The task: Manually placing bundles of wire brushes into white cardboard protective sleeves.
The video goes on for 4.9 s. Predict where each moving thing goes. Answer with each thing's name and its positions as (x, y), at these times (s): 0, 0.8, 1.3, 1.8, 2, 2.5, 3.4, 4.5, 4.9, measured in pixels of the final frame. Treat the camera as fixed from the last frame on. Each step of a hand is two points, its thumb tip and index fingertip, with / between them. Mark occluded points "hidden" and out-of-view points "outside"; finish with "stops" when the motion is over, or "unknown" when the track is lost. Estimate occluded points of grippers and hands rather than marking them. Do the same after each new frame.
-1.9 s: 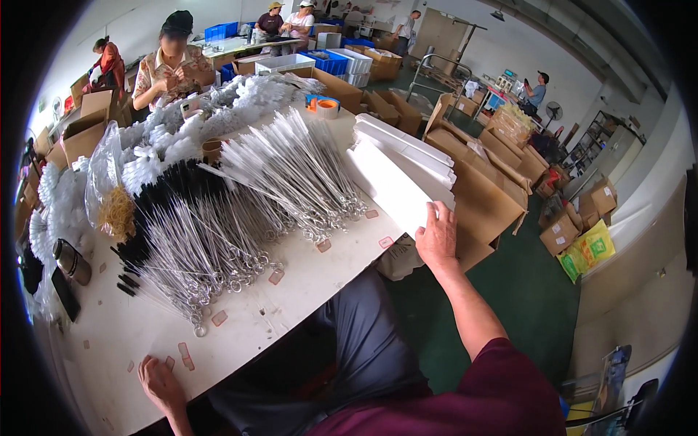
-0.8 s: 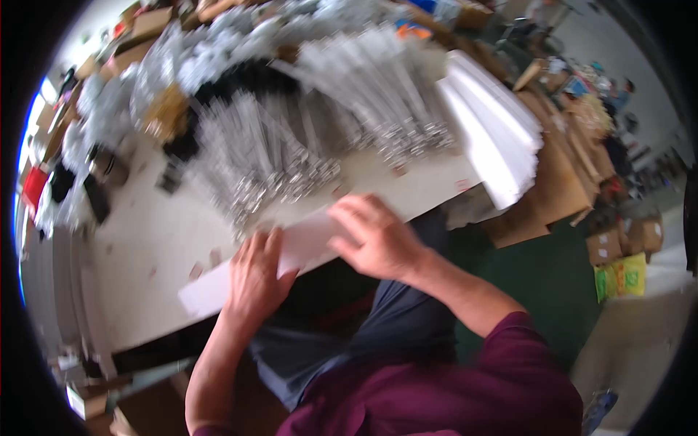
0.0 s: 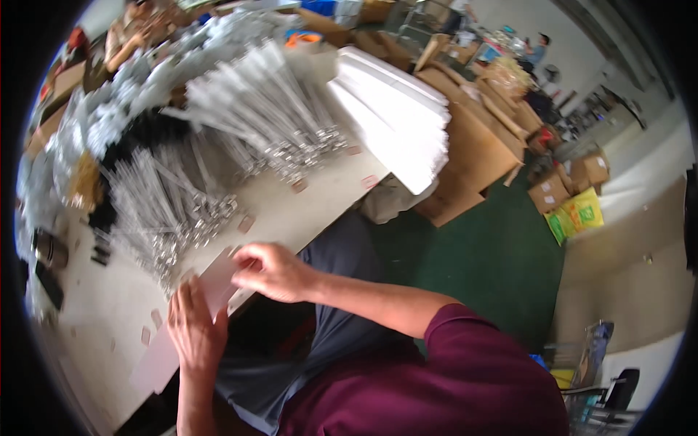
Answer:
white cardboard sleeve: (191, 316) (205, 323) (203, 325) (207, 319) (205, 320) (204, 308) (216, 304) (226, 338) (247, 340)
left hand: (218, 306)/(195, 273) (228, 315)/(210, 284) (235, 307)/(218, 278) (239, 314)/(214, 284) (230, 324)/(204, 290) (218, 318)/(193, 286) (230, 330)/(187, 301) (252, 343)/(219, 321) (271, 343)/(232, 315)
right hand: (237, 278)/(236, 263) (237, 286)/(241, 290) (243, 295)/(229, 272) (254, 298)/(240, 271) (257, 299)/(231, 263) (248, 288)/(224, 262) (257, 301)/(231, 263) (265, 310)/(253, 285) (260, 322)/(259, 312)

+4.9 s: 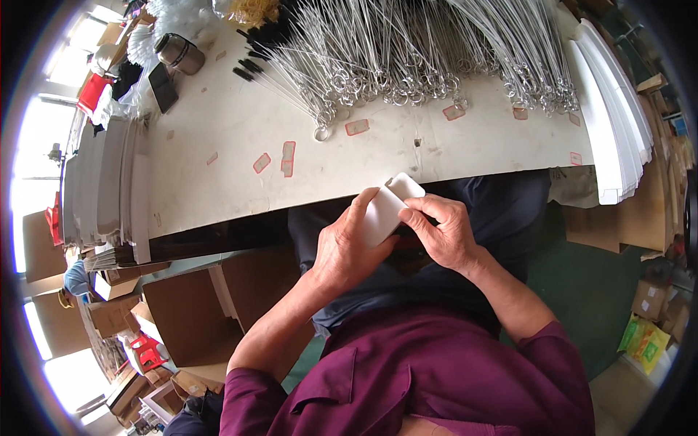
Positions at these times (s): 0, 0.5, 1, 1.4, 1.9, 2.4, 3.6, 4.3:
white cardboard sleeve: (371, 223) (369, 235) (376, 243) (378, 245) (380, 249) (377, 248) (249, 246) (206, 179)
left hand: (391, 240)/(371, 190) (394, 241)/(373, 199) (400, 246)/(381, 218) (400, 248)/(373, 211) (400, 255)/(379, 230) (396, 253)/(376, 225) (271, 218)/(249, 220) (326, 127)/(325, 113)
right hand: (400, 214)/(404, 203) (392, 229)/(397, 230) (392, 237)/(392, 212) (388, 231)/(388, 228) (391, 224)/(398, 233) (390, 233)/(393, 231) (390, 183)/(393, 168) (399, 166)/(402, 164)

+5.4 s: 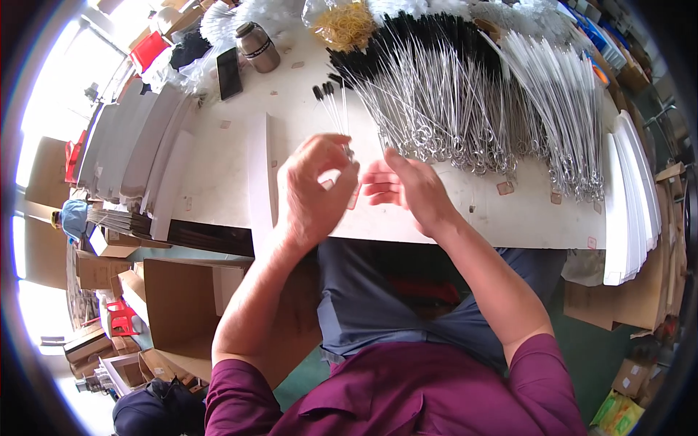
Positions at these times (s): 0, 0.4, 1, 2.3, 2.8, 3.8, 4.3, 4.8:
black-bristled wire brush set: (338, 125) (338, 147) (544, 160) (567, 147) (560, 140) (522, 109) (443, 195) (434, 213)
white-bristled wire brush set: hidden hidden hidden (534, 95) (573, 103) (518, 136) (445, 202) (430, 214)
left hand: (349, 168)/(342, 168) (346, 237)/(340, 235) (461, 252)/(460, 251) (553, 146)/(554, 143) (551, 84)/(555, 84) outside (392, 103)/(391, 110) (370, 138)/(368, 138)
right hand: (381, 157)/(370, 172) (339, 142)/(321, 150) (544, 167)/(524, 162) (570, 144)/(556, 145) (564, 133)/(552, 137) (536, 123)/(512, 143) (459, 206)/(437, 222) (443, 233)/(427, 237)

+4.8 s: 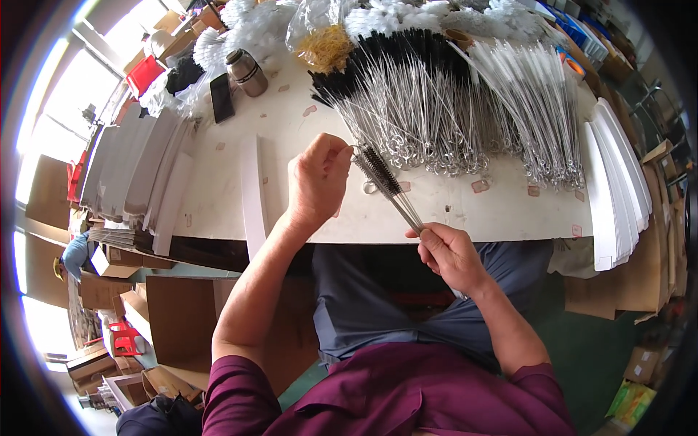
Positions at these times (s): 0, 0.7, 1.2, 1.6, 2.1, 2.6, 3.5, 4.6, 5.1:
white cardboard sleeve: (253, 198) (254, 204) (259, 198) (269, 203) (265, 201) (291, 213) (340, 250) (388, 240) (380, 255)
black-bristled wire brush set: (412, 216) (413, 233) (370, 277) (366, 277) (373, 268) hidden hidden hidden hidden
white-bristled wire brush set: (407, 216) (415, 236) (374, 279) (376, 284) (383, 275) hidden hidden hidden (448, 235)
left hand: (346, 151)/(345, 151) (267, 206)/(242, 209) (244, 184)/(272, 179) (268, 191)/(280, 183) (267, 192)/(288, 186) (305, 208)/(328, 203) (376, 257)/(372, 236) (405, 253)/(387, 220) (404, 263)/(394, 233)
right hand: (421, 233)/(407, 238) (423, 247)/(414, 254) (392, 291)/(384, 300) (391, 294)/(387, 305) (396, 285)/(394, 295) (362, 256)/(372, 246) (404, 266)/(413, 238) (440, 209)/(439, 212) (461, 209)/(459, 219)

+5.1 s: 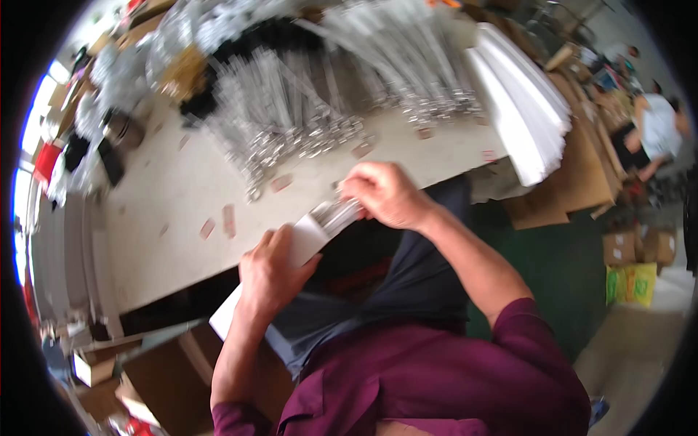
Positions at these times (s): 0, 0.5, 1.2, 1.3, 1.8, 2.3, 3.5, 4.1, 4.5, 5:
white cardboard sleeve: (278, 265) (255, 284) (267, 289) (266, 289) (264, 293) (264, 289) (304, 281) stops
white-bristled wire brush set: (339, 216) (335, 228) (337, 234) (336, 233) hidden hidden hidden hidden hidden hidden
left hand: (310, 259)/(288, 235) (310, 264)/(288, 238) (325, 266)/(301, 242) (325, 267)/(301, 243) (322, 270)/(297, 244) (324, 273)/(297, 245) (343, 280)/(321, 256) (346, 282)/(314, 259) (344, 287)/(316, 265) (340, 286)/(311, 262)
right hand: (342, 185)/(345, 196) (334, 194)/(340, 209) (325, 219)/(338, 214) (323, 223)/(337, 218) (327, 231)/(335, 226) (332, 232)/(329, 222) (337, 260)/(328, 252) (327, 266)/(332, 264) (329, 259)/(338, 265) (328, 279)/(323, 258)

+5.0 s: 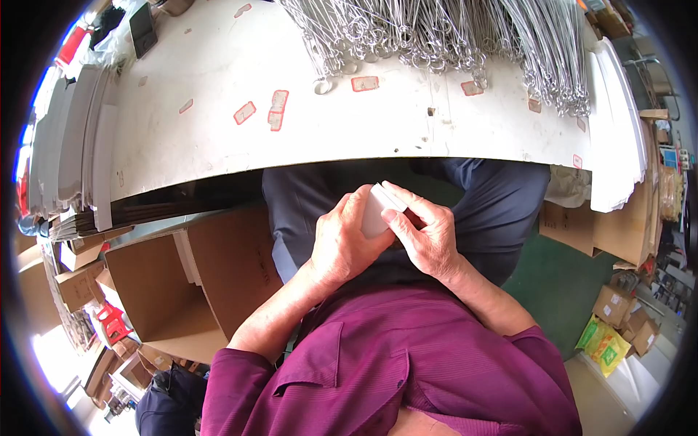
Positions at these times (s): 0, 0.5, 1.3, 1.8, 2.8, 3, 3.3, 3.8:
white cardboard sleeve: (374, 216) (344, 219) (108, 164) (107, 163) (102, 161) stops
left hand: (391, 223)/(369, 185) (383, 225)/(362, 190) (126, 155)/(122, 152) (121, 153)/(118, 144) (210, 113)/(207, 104) stops
right hand: (385, 212)/(387, 185) (394, 195)/(389, 172) (406, 130)/(407, 130) (411, 135)/(410, 135) (586, 173)/(609, 163) (588, 174)/(610, 164) (591, 175)/(610, 164) (599, 177)/(618, 170)

